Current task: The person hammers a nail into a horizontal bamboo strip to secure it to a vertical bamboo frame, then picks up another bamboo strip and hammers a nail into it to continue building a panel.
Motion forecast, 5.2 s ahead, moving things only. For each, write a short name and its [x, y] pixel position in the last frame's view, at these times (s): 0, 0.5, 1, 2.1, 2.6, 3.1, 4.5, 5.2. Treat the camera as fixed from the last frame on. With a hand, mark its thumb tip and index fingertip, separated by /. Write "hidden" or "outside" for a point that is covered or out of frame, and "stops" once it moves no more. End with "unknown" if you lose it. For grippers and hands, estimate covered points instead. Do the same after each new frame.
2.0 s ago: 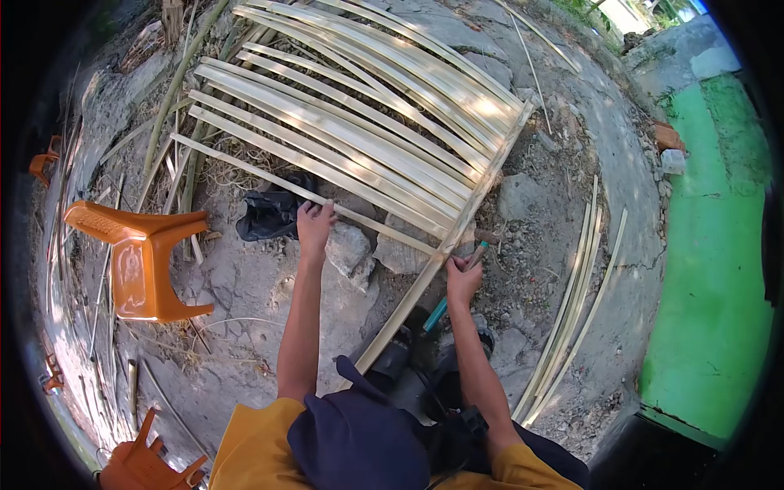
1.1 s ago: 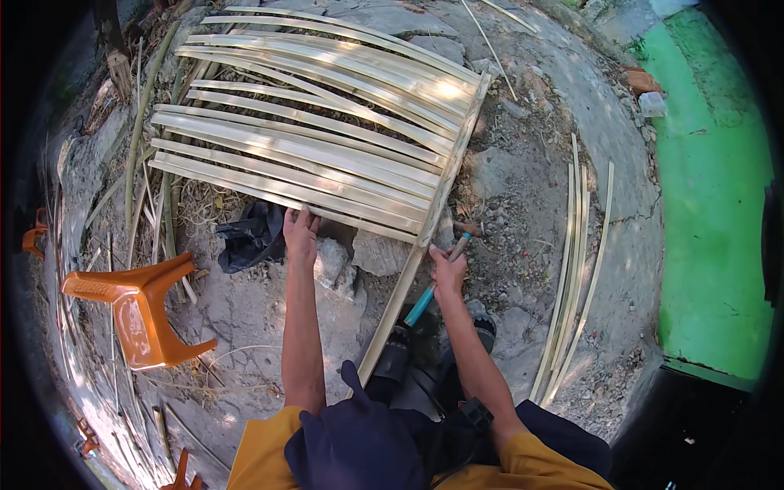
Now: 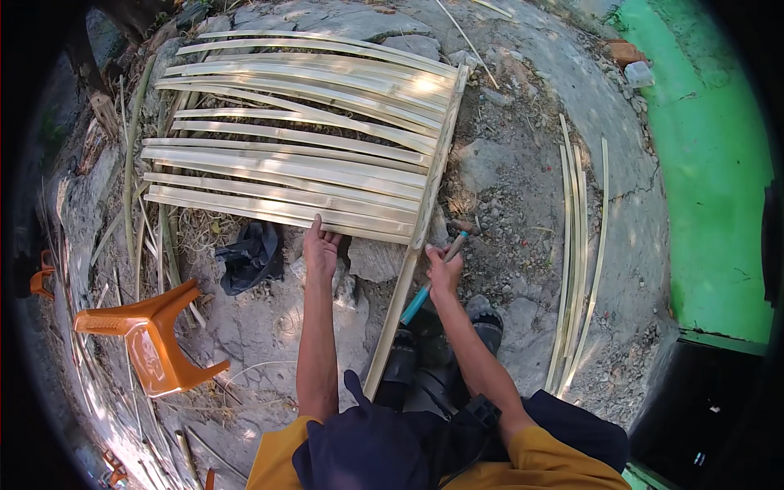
hammer with teal handle: [439, 269] [439, 269] [441, 264] [434, 263] [435, 260] [440, 248] [458, 223] [455, 228]
bamboo slat panel with rail: [338, 141] [338, 141] [338, 141] [338, 141] [336, 141] [341, 132] [340, 121] [339, 123]
bamboo strip: [276, 218] [275, 217] [271, 218] [272, 219] [294, 194] stops
left hand: [314, 213]/[321, 209] [318, 209]/[330, 206] [320, 202]/[329, 204] [318, 220]/[311, 214] [403, 287]/[387, 278] [404, 272]/[394, 276] [428, 245]/[412, 228] [435, 228]/[403, 186]
right hand: [429, 241]/[443, 246] [421, 240]/[442, 242] [420, 234]/[441, 233] [415, 232]/[438, 234] [414, 236]/[437, 233] [418, 221]/[440, 219] [435, 201]/[456, 200] [433, 203]/[457, 201]

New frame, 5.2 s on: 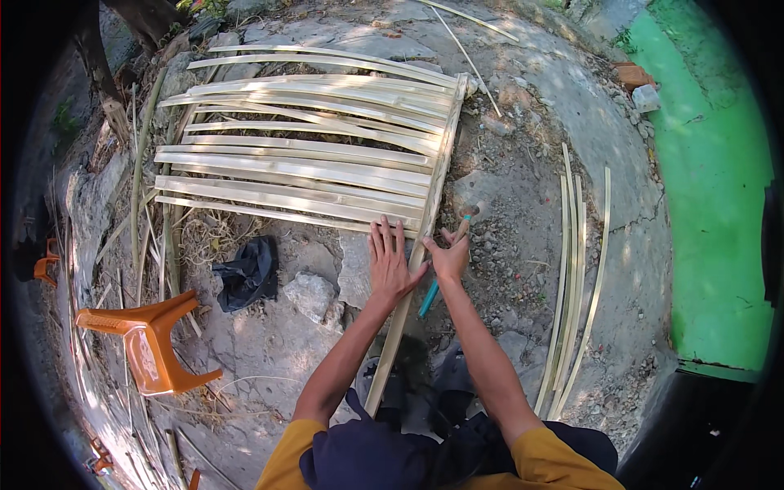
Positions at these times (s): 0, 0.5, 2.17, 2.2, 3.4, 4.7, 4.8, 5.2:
hammer with teal handle: [447, 258] [460, 252] [455, 244] [456, 241] [448, 250] [450, 239] stops
right hand: [427, 233]/[451, 232] [436, 231]/[453, 235] [448, 242]/[449, 239] [450, 237]/[450, 234] [442, 245]/[447, 249] [441, 233]/[444, 239] [441, 238]/[446, 243] [443, 230]/[446, 236]

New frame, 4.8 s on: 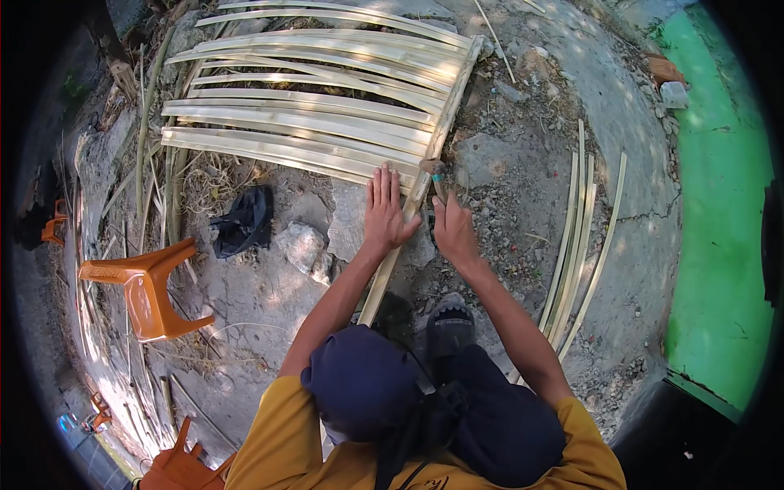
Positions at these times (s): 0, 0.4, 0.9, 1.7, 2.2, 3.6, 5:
hammer with teal handle: [445, 203] [446, 199] [452, 194] [460, 194] [456, 224] [457, 254] [437, 229]
right hand: [434, 199]/[440, 205] [436, 190]/[440, 198] [441, 181]/[443, 187] [449, 157]/[449, 172] [432, 190]/[436, 210] [446, 226]/[447, 234] [417, 215]/[437, 199]

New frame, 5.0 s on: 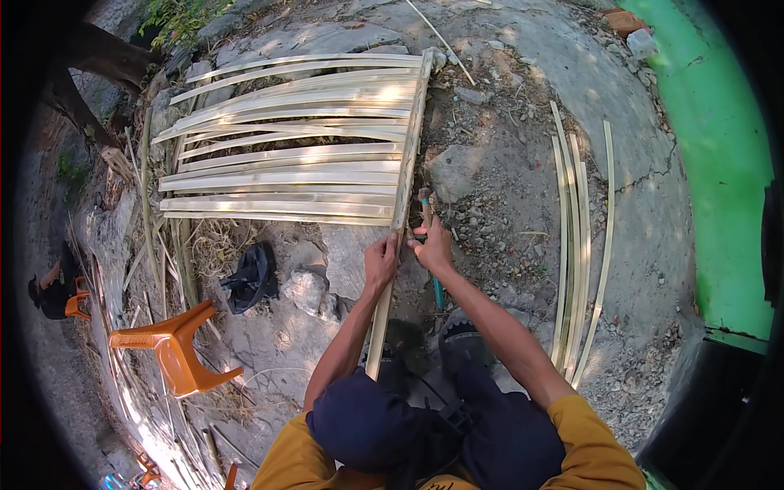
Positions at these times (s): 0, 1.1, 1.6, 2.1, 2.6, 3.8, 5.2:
hammer with teal handle: [432, 247] [433, 246] [439, 238] [430, 218] [434, 192] [436, 193] [444, 232]
left hand: [393, 230]/[401, 244] [400, 218]/[408, 234] [400, 223]/[408, 239] [400, 232]/[398, 245] [405, 244]/[391, 250] [405, 244]/[388, 230] [409, 238]/[361, 198]
right hand: [410, 238]/[426, 219] [413, 229]/[431, 219] [417, 217]/[432, 211] [410, 187]/[424, 196] [409, 169]/[429, 163] [412, 170]/[430, 167] [431, 204]/[431, 203]

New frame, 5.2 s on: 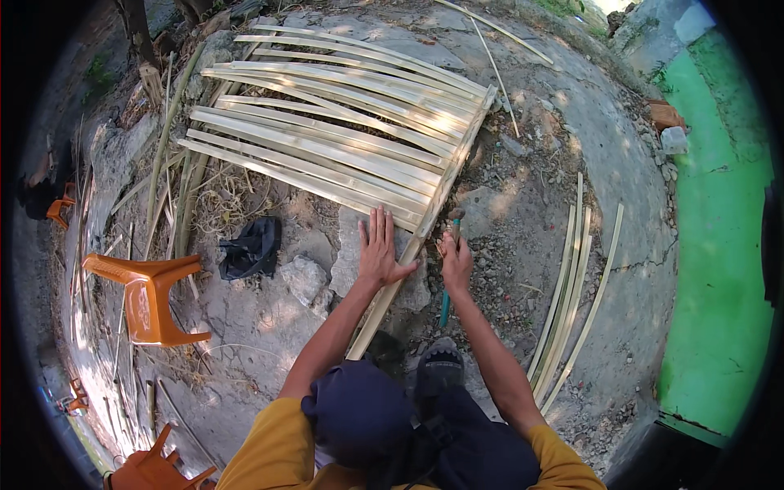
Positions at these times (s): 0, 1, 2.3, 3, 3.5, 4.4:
hammer with teal handle: [451, 263] [448, 249] [445, 259] [445, 247] [452, 254] [496, 312]
right hand: [448, 234]/[447, 233] [442, 232]/[443, 234] [435, 228]/[437, 235] [430, 234]/[438, 235] [442, 234]/[447, 236] [492, 310]/[501, 301]

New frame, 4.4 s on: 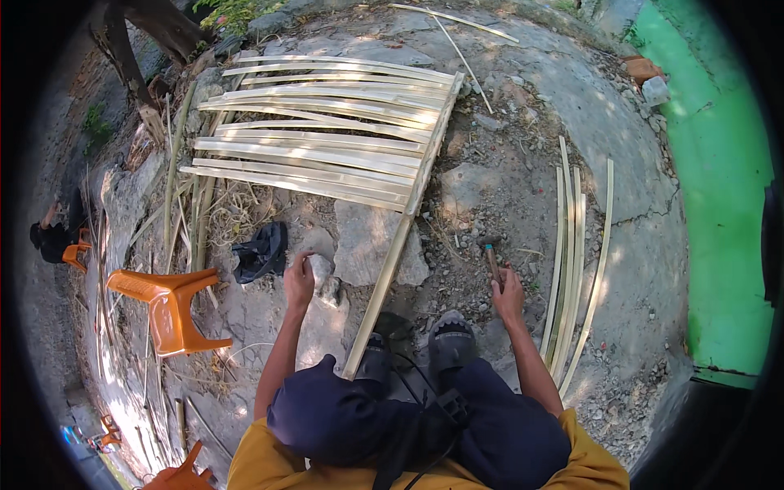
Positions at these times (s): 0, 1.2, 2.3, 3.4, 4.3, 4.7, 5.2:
bamboo strip: hidden [565, 286] [568, 286] [524, 317] [423, 237] [384, 227] [411, 247]
left hand: [306, 258]/[310, 252] [376, 298]/[371, 289] [374, 295]/[379, 303] stops
right hand: [494, 280]/[501, 270] [551, 309]/[563, 305] [568, 305]/[570, 307] [566, 341]/[565, 341] [439, 237]/[439, 233] [515, 245]/[521, 233] [525, 261]/[522, 266]

